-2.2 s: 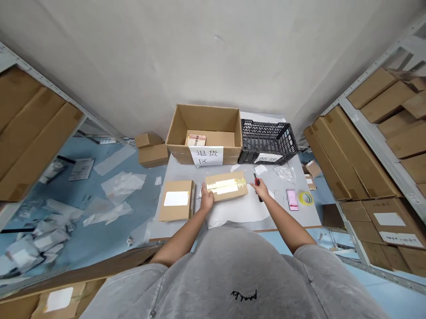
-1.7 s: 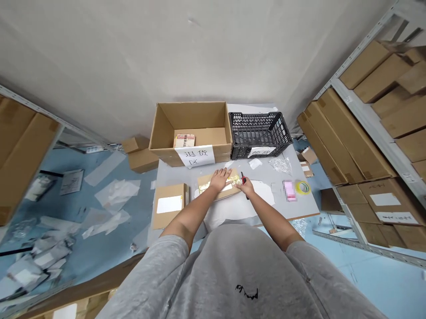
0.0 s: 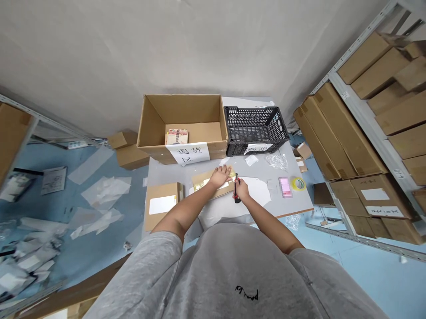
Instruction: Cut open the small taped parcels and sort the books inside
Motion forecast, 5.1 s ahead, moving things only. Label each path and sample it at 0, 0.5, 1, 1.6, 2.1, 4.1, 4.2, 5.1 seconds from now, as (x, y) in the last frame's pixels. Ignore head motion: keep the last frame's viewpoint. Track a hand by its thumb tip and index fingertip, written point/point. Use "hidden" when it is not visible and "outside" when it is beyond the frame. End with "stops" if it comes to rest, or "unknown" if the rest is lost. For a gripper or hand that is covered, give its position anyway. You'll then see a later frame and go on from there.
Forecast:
red and black utility knife: (236, 189) (234, 188) (238, 188) (240, 187) (245, 189) hidden (234, 193) (241, 179)
left hand: (231, 178)/(230, 168) (231, 176)/(230, 168) (230, 176)/(230, 169) (230, 177)/(230, 170) (232, 180)/(229, 169) (233, 175)/(228, 169) (233, 176)/(229, 170) (233, 189)/(231, 181)

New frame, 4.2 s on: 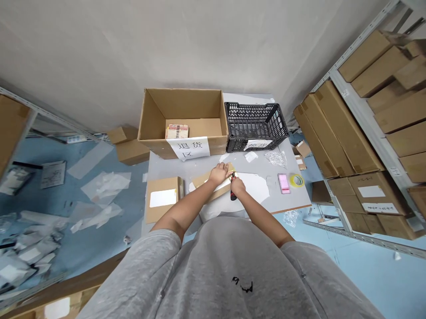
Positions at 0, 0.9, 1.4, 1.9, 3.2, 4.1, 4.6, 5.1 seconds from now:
red and black utility knife: (233, 188) (240, 174) (239, 174) (239, 174) (245, 186) (234, 177) (231, 174) (228, 170)
left hand: (233, 171)/(228, 165) (233, 184)/(230, 176) (235, 189)/(229, 178) (233, 184)/(229, 179) (234, 179)/(232, 179) (205, 175)/(205, 179) (193, 177)/(195, 184) (199, 181)/(199, 185)
right hand: (233, 179)/(232, 182) (231, 174)/(236, 173) (229, 175)/(233, 174) (229, 175)/(233, 173) (239, 181)/(239, 177) (230, 173)/(231, 169) unknown

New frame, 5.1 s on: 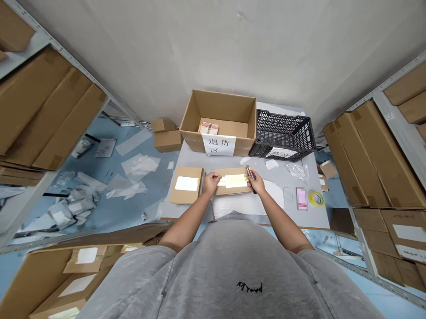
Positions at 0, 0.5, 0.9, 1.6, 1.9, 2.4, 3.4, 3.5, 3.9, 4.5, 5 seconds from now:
small taped cardboard parcel: (232, 181) (234, 182) (233, 186) (230, 191) (230, 191) (230, 188) stops
red and black utility knife: (248, 171) (245, 168) (251, 177) (249, 177) (256, 186) (255, 183) (247, 190) (252, 191) (255, 179) (254, 178) (260, 193)
left hand: (220, 175)/(219, 178) (223, 185)/(212, 184) (225, 182)/(214, 176) (237, 181)/(234, 166) (243, 186)/(245, 174) (245, 183)/(244, 172) (248, 182)/(245, 172) (247, 184)/(245, 173) (246, 191)/(246, 181) (250, 189)/(246, 184) (250, 187)/(247, 184)

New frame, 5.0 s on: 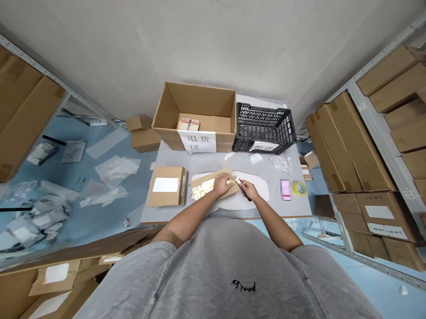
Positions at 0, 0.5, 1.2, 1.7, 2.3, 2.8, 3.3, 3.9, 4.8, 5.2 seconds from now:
left hand: (234, 183)/(231, 181) (233, 184)/(231, 182) (233, 183)/(230, 182) (233, 184)/(230, 182) (233, 183)/(231, 184) (234, 185)/(231, 185) (214, 184)/(210, 174) (204, 187)/(189, 180) (201, 189)/(202, 180) (207, 189)/(202, 175)
right hand: (240, 183)/(237, 182) (240, 183)/(237, 181) (239, 183)/(236, 180) (240, 185)/(237, 182) (239, 184)/(236, 181) (240, 189)/(237, 187) (245, 184)/(244, 177) (227, 182)/(229, 177) (229, 189)/(228, 171) (223, 190)/(228, 176)

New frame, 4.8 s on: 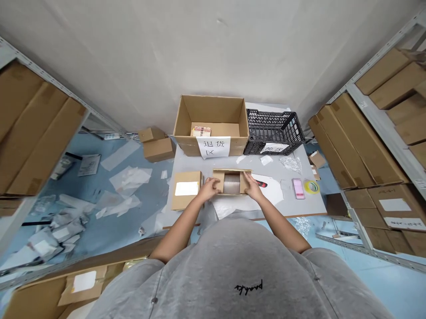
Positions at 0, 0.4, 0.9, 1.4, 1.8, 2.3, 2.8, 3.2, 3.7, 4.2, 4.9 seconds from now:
left hand: (219, 190)/(219, 182) (225, 190)/(219, 177) (205, 184)/(205, 175) (207, 183)/(208, 185) (209, 182)/(211, 185) (218, 189)/(211, 179) (218, 189)/(216, 177) (218, 171)/(217, 164) (217, 171)/(217, 173) (233, 190)/(232, 187) (226, 187)/(223, 180)
right hand: (246, 189)/(243, 173) (240, 190)/(243, 177) (253, 185)/(249, 182) (252, 187)/(249, 179) (246, 190)/(237, 186) (245, 195)/(241, 179) (241, 186)/(253, 174) (249, 185)/(252, 173) (249, 183)/(250, 173) (245, 186)/(241, 178) (244, 181)/(245, 169)

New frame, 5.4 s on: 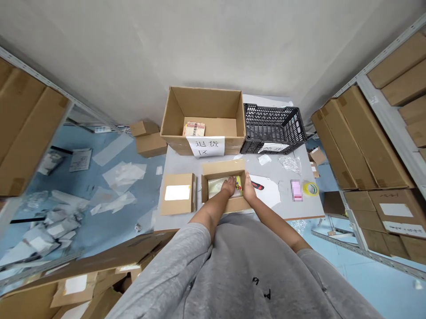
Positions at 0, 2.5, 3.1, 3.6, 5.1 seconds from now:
yellow-green picture book: (224, 185) (231, 186) (223, 183) (226, 175) (220, 162)
translucent white wrapping sheet: (221, 187) (230, 188) (221, 186) (223, 185) (220, 196)
left hand: (233, 186)/(237, 178) (227, 177)/(228, 172) (225, 183)/(229, 180) (219, 175)/(218, 175) (206, 168)/(207, 165)
right hand: (243, 187)/(245, 172) (238, 188)/(239, 171) (235, 181)/(231, 179) (240, 180)/(234, 175) (235, 159)/(234, 153)

